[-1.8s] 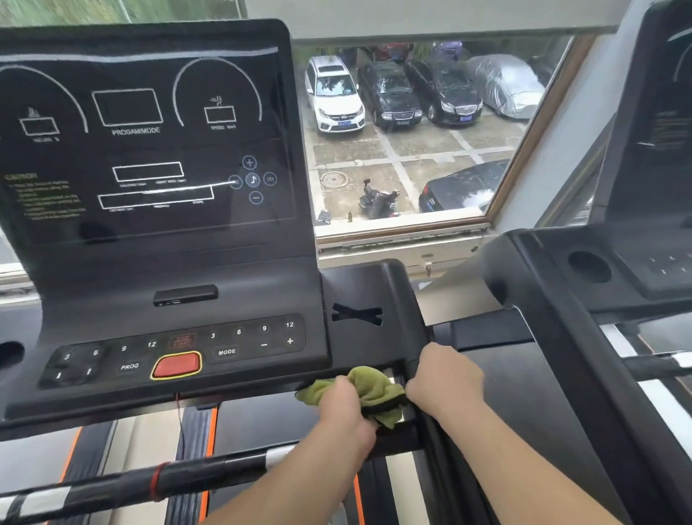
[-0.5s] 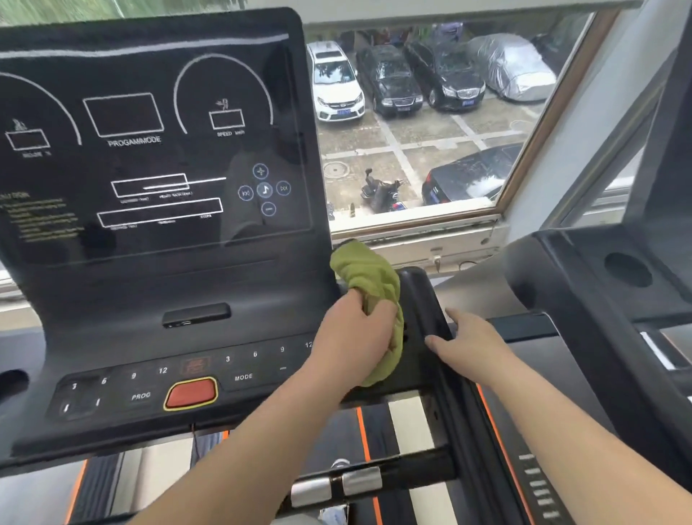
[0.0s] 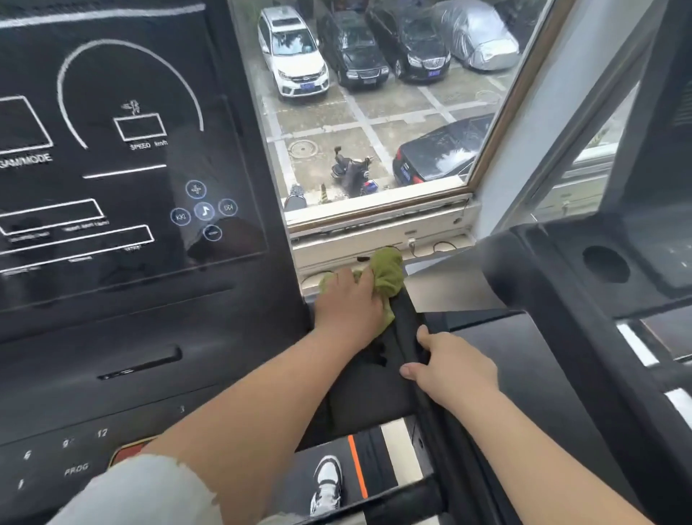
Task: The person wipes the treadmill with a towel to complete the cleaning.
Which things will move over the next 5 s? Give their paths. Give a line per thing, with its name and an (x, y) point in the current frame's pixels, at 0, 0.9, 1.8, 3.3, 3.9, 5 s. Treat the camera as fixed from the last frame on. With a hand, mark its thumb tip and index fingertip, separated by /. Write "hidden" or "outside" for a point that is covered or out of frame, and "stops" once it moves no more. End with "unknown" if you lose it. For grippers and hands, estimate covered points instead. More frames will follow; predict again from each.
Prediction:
green towel with black trim: (378, 281) (403, 299) (470, 443) outside outside outside
left hand: (375, 290)/(367, 276) (399, 309)/(399, 283) (462, 458)/(477, 442) outside outside outside
right hand: (405, 362)/(419, 333) (485, 386)/(469, 382) outside outside outside outside

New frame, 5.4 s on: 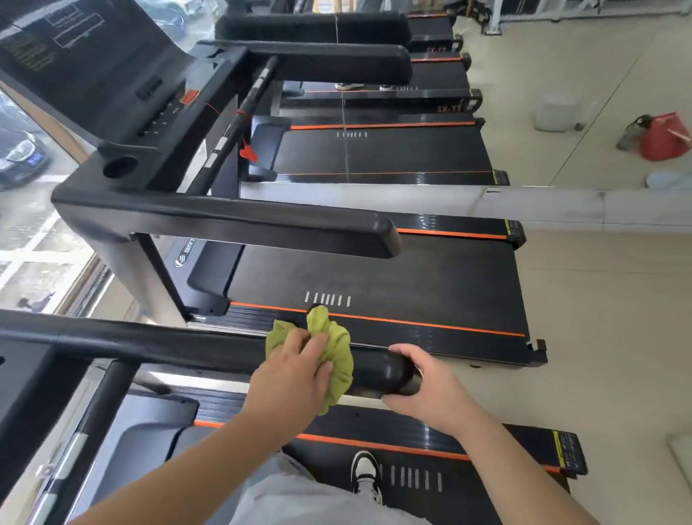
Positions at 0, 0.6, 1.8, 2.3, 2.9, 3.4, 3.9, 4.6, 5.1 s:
green towel with black trim: (322, 349) (340, 349) (200, 328) (211, 334) (127, 328) (99, 326) (124, 321) (144, 324) (249, 333)
left hand: (332, 364)/(328, 342) (329, 368)/(334, 345) (208, 331)/(211, 336) (207, 340)/(212, 327) (110, 327)/(131, 315) (87, 333)/(98, 322) (114, 332)/(127, 326) (136, 318)/(141, 310) (266, 335)/(265, 326)
right hand: (384, 403)/(388, 354) (403, 402)/(407, 351) (354, 338)/(355, 357) (284, 337)/(273, 327) (152, 367)/(169, 327) (109, 363)/(147, 339) (123, 368)/(148, 342) (253, 371)/(258, 321) (372, 406)/(365, 344)

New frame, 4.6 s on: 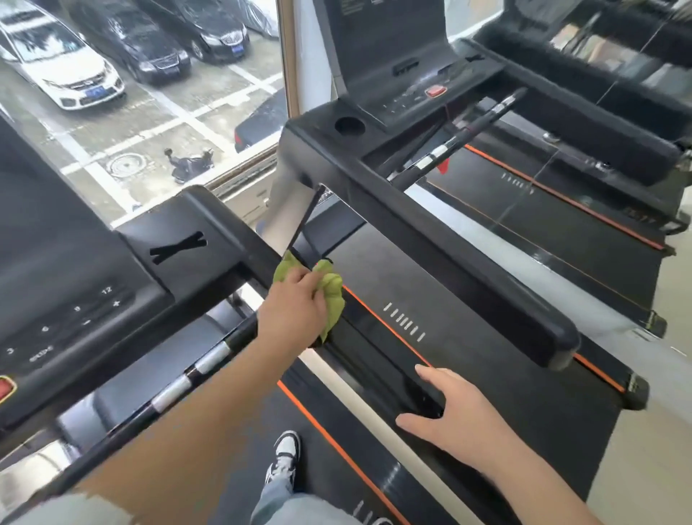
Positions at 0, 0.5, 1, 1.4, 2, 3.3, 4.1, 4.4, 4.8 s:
green towel with black trim: (317, 290) (402, 366) (507, 465) (423, 520) (307, 333) outside (465, 359) (356, 310) (298, 259)
left hand: (318, 284)/(319, 275) (417, 381)/(415, 367) (533, 504)/(524, 479) (417, 503)/(415, 491) (282, 319)/(286, 324) outside (375, 367)/(391, 362) (302, 331)/(314, 325) (280, 302)/(291, 297)
right hand: (399, 414)/(414, 359) outside/(500, 457) outside/(540, 512) (536, 471)/(519, 462) (359, 365)/(376, 337) (578, 504)/outside (464, 330)/(459, 340) (344, 314)/(351, 319) (287, 264)/(298, 270)

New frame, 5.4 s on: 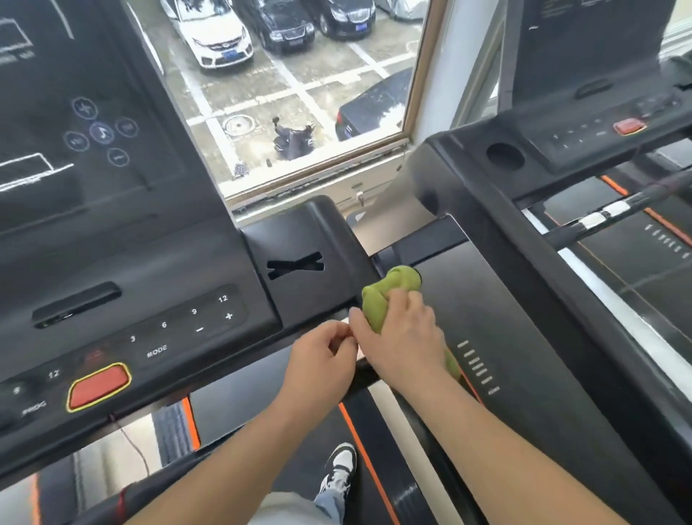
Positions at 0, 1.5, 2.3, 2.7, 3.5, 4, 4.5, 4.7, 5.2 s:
green towel with black trim: (387, 298) (442, 412) outside outside (531, 516) outside outside outside (444, 516)
left hand: (350, 338)/(364, 341) (404, 414)/(420, 413) outside outside outside/(533, 499) outside outside outside (425, 486)/(428, 476)
right hand: (357, 309)/(390, 304) (433, 394)/(447, 383) outside outside outside outside outside outside outside

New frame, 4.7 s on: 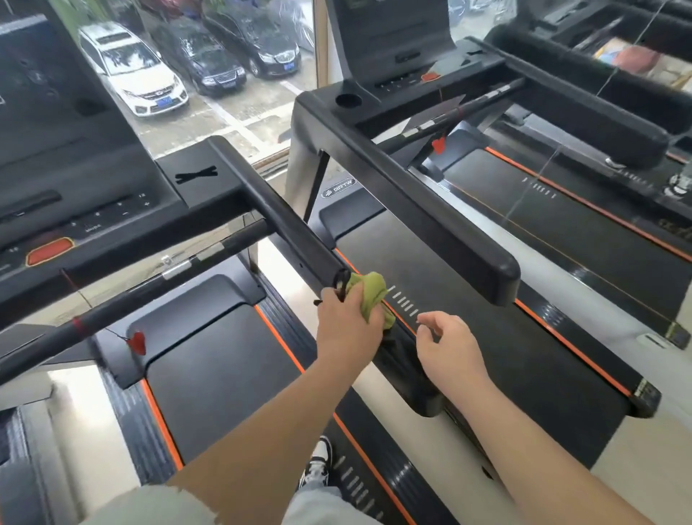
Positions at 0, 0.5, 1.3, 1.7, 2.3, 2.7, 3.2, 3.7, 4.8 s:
green towel with black trim: (368, 296) (293, 273) (434, 417) (479, 346) (602, 483) (636, 360) (600, 248) (638, 181) (452, 98)
left hand: (379, 303)/(367, 291) (277, 254)/(282, 255) (423, 395)/(405, 392) (494, 369)/(475, 341) (624, 451)/(622, 447) (649, 323)/(618, 321) (622, 225)/(599, 230) (653, 147)/(612, 159) (433, 73)/(427, 78)
right hand: (424, 327)/(415, 319) (382, 278)/(376, 272) (470, 354)/(468, 340) (571, 406)/(559, 403) (631, 420)/(607, 434) (639, 325)/(622, 327) (611, 237)/(595, 241) (646, 158)/(614, 164) (429, 71)/(424, 71)

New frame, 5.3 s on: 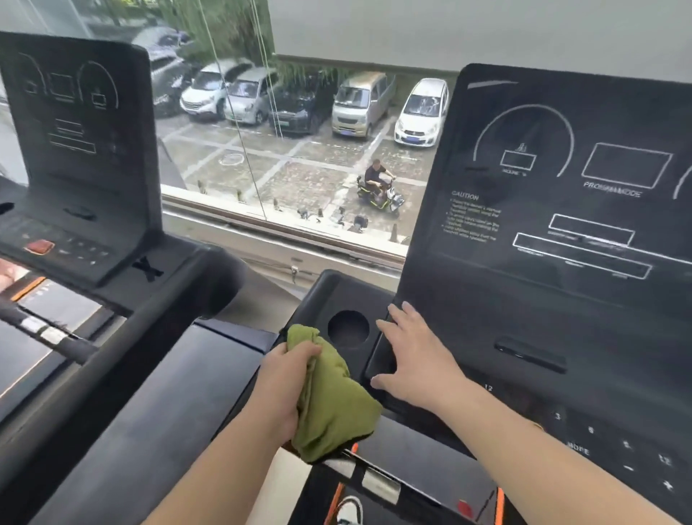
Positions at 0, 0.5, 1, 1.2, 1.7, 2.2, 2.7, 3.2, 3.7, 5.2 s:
green towel with black trim: (327, 395) (295, 332) (337, 321) (347, 327) (347, 354) (345, 333) (338, 350) (354, 324) (351, 339) (359, 333)
left hand: (319, 348)/(319, 347) (296, 296)/(302, 299) (341, 337)/(351, 318) (341, 347)/(357, 334) (361, 346)/(372, 329) (343, 341)/(357, 336) (333, 354)/(352, 337) (358, 342)/(366, 309) (355, 347)/(367, 330) (367, 328)/(363, 334)
right hand: (366, 374)/(377, 310) (360, 363)/(378, 299) (360, 363)/(378, 306) (358, 363)/(377, 306) (362, 365)/(379, 309) (361, 365)/(379, 308) (362, 367)/(379, 312) (365, 358)/(371, 293) (367, 360)/(372, 298) (362, 364)/(367, 278)

